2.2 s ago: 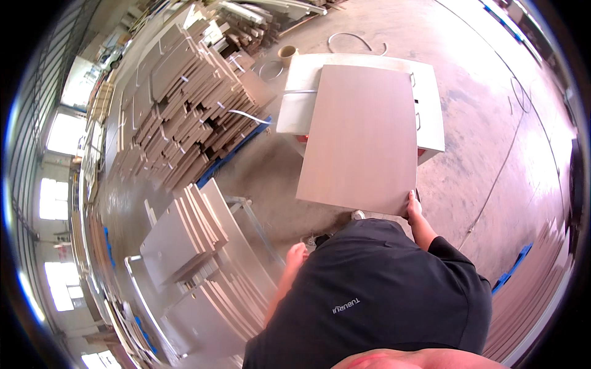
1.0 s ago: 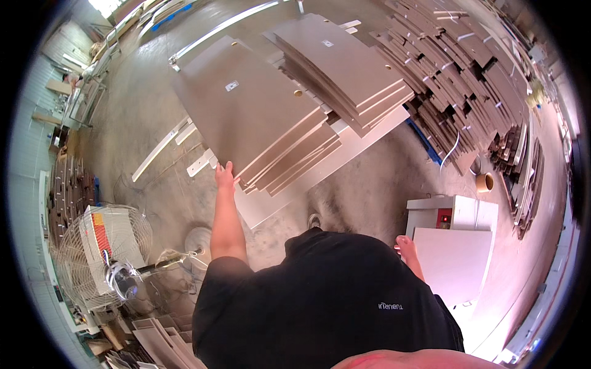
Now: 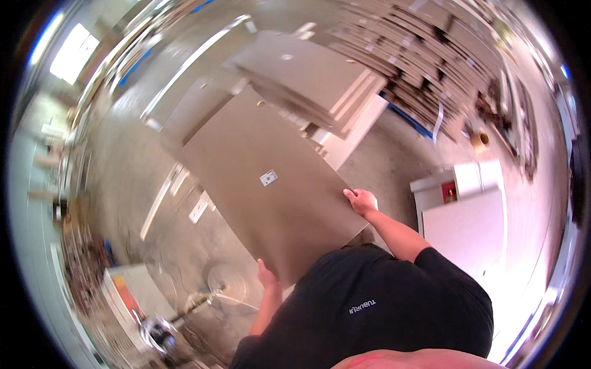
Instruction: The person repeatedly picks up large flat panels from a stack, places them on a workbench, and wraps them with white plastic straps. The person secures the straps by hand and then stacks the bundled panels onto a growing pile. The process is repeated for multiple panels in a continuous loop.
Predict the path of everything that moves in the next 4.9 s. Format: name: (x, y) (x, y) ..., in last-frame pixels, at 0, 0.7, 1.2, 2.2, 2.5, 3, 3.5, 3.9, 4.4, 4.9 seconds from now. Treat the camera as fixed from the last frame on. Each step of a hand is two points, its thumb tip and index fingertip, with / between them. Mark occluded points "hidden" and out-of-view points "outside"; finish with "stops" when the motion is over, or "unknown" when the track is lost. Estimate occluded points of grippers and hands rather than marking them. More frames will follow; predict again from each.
brown panel with label and hinge holes: (272, 183) (444, 204) (471, 247) (465, 242) (461, 243) (468, 240) stops
white plastic strap: (438, 125) (438, 125) (438, 125) (438, 125) (438, 125) (439, 137) (496, 133) (490, 217) (487, 228) (506, 240)
left hand: (259, 261)/(268, 257) (375, 186)/(372, 190) (433, 208)/(425, 203) (422, 221)/(419, 211) (420, 225)/(417, 213) (461, 158)/(456, 156) (505, 157)/(508, 153) (506, 199)/(509, 203) (506, 163)/(509, 162) (515, 187)/(517, 182)
right hand: (347, 191)/(355, 200) (426, 267)/(415, 270) (437, 291)/(426, 293) (426, 290)/(420, 297) (423, 292)/(416, 300) (430, 301)/(430, 305) (473, 260)/(479, 258) (496, 234)/(495, 237) (468, 289)/(466, 289) (485, 296)/(483, 296)

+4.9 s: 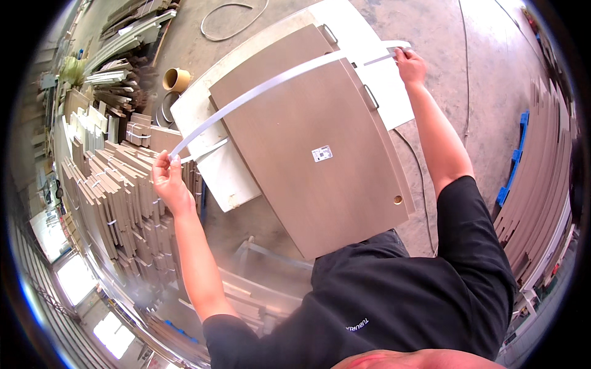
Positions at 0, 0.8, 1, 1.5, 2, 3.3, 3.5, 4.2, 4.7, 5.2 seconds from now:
brown panel with label and hinge holes: (309, 146) (309, 146) (309, 146) (315, 145) (319, 148) (317, 149) (305, 131) (274, 75) stops
white plastic strap: (277, 79) (303, 129) (280, 130) (280, 130) (280, 130) (274, 107) (264, 80) (238, 27) (244, 27) (244, 27)
white plastic strap: hidden hidden hidden hidden hidden hidden hidden (186, 171) (202, 164) (127, 72)
left hand: (175, 157)/(166, 152) (208, 169)/(194, 161) (245, 186)/(235, 181) (310, 249)/(298, 242) (356, 189)/(351, 163) (302, 245)/(301, 244) (295, 231)/(293, 226) (273, 187)/(264, 179) (207, 160)/(218, 167) (183, 147)/(181, 132)
right hand: (397, 49)/(397, 49) (391, 114)/(393, 109) (401, 166)/(404, 160) (403, 199)/(411, 198) (408, 213)/(420, 202) (400, 207)/(400, 208) (392, 190)/(391, 191) (370, 129)/(372, 132) (344, 150)/(349, 155) (228, 136)/(215, 126)

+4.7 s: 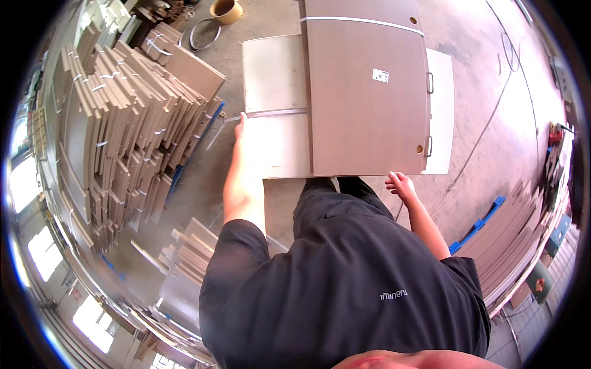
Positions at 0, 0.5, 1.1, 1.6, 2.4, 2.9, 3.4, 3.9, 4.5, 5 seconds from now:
brown panel with label and hinge holes: (368, 85) (368, 85) (368, 85) (368, 85) (368, 85) (371, 79) (365, 77) (359, 76) (367, 83) (332, 114)
white plastic strap: (365, 21) (365, 21) (365, 21) (365, 21) (365, 21) (365, 21) (365, 21) (365, 21) (367, 20) (369, 45)
white plastic strap: (242, 117) outside (393, 135) (398, 117) (390, 122) (390, 122) (390, 122) (390, 122) (378, 117) (327, 147)
left hand: (244, 114)/(249, 125) (292, 111)/(306, 96) (257, 131)/(252, 121) (297, 128)/(290, 116) (334, 160)/(328, 147) (331, 185)/(327, 173) (301, 200)/(297, 195) (316, 200)/(313, 197) (345, 171)/(345, 174) (289, 168)/(293, 163)
right hand: (391, 173)/(389, 177) (359, 135)/(358, 122) (450, 145)/(448, 144) (439, 117)/(439, 112) (415, 147)/(424, 149) (418, 150)/(426, 151) (416, 155)/(412, 157) (416, 146)/(411, 148) (417, 156)/(411, 159) (353, 201)/(355, 205)

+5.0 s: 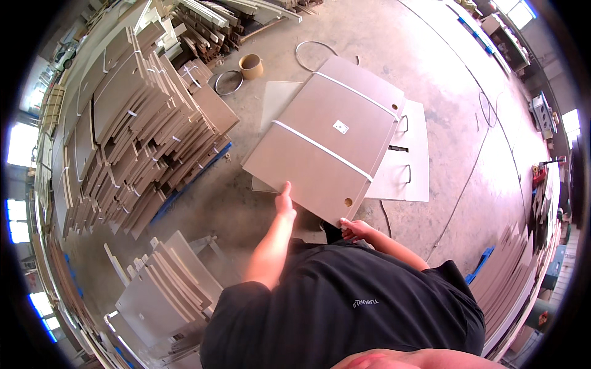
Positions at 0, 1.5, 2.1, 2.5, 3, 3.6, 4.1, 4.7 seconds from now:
brown panel with label and hinge holes: (328, 137) (147, 154) (99, 128) (98, 124) (96, 118) stops
white plastic strap: (358, 92) (186, 89) (128, 90) (112, 93) stops
white plastic strap: (323, 149) (112, 173) (71, 151) (73, 149) stops
left hand: (287, 181)/(290, 182) (101, 219)/(108, 215) (80, 173)/(77, 171) (85, 182)/(92, 181) (98, 178)/(102, 178) (171, 223)/(176, 224) (212, 274)/(217, 273) (248, 362)/(247, 357)
right hand: (342, 219)/(343, 230) (237, 126)/(230, 125) (133, 115)/(137, 119) (137, 103)/(142, 110) (143, 117)/(148, 123) (234, 192)/(240, 189) (243, 209)/(247, 204) (233, 240)/(238, 235)

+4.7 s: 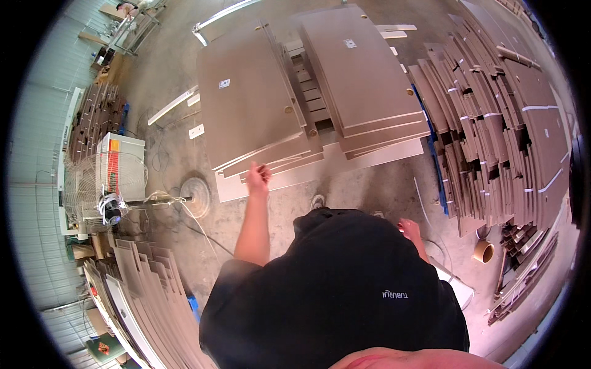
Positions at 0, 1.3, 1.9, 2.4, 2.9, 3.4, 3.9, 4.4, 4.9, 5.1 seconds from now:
brown panel with label and hinge holes: (248, 97) (190, 124) (294, 120) (349, 183) (397, 316) (391, 349) (377, 341) stops
left hand: (253, 164)/(262, 166) (193, 208)/(185, 209) (268, 185)/(266, 180) (283, 204)/(285, 207) (355, 248)/(347, 241) (337, 275)/(336, 272) (301, 226)/(299, 228) (223, 153)/(218, 154) (223, 147)/(216, 145) (219, 146)/(213, 144)
right hand: (399, 220)/(398, 223) (259, 194)/(259, 180) (362, 169)/(360, 175) (372, 245)/(368, 254) (350, 322)/(340, 317) (340, 335)/(335, 328) (351, 322)/(351, 321) (350, 284)/(351, 282) (336, 279)/(336, 279) (331, 272)/(333, 271)

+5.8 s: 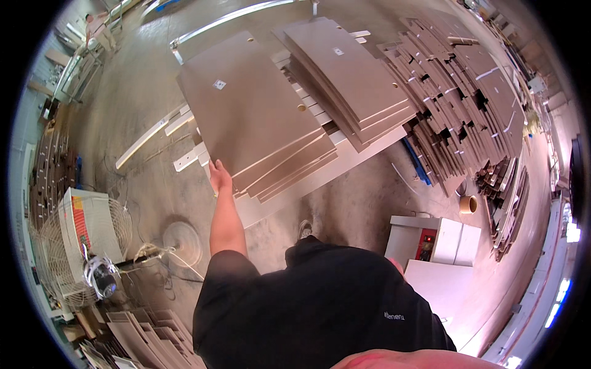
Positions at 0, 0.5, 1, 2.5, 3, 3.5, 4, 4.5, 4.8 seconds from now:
brown panel with tilted label and hinge holes: (245, 101) (257, 154) (282, 178) (436, 294) (431, 291) (423, 293) stops
white plastic strap: (404, 179) (404, 179) (404, 179) (404, 179) (404, 179) (404, 179) (404, 179) (430, 189) (499, 214)
left hand: (221, 160)/(213, 160) (243, 235)/(245, 234) (238, 246)/(245, 244) (409, 257)/(408, 247) (409, 260)/(404, 248) (393, 261)/(389, 256) (437, 239)/(433, 239) (458, 211)/(455, 211) (490, 244)/(493, 247)
right hand: (381, 265)/(382, 263) (351, 193)/(353, 191) (345, 198)/(344, 208) (394, 322)/(389, 325) (387, 322)/(378, 318) (375, 326)/(370, 322) (371, 332)/(366, 333) (404, 323)/(404, 324) (449, 302)/(454, 302)

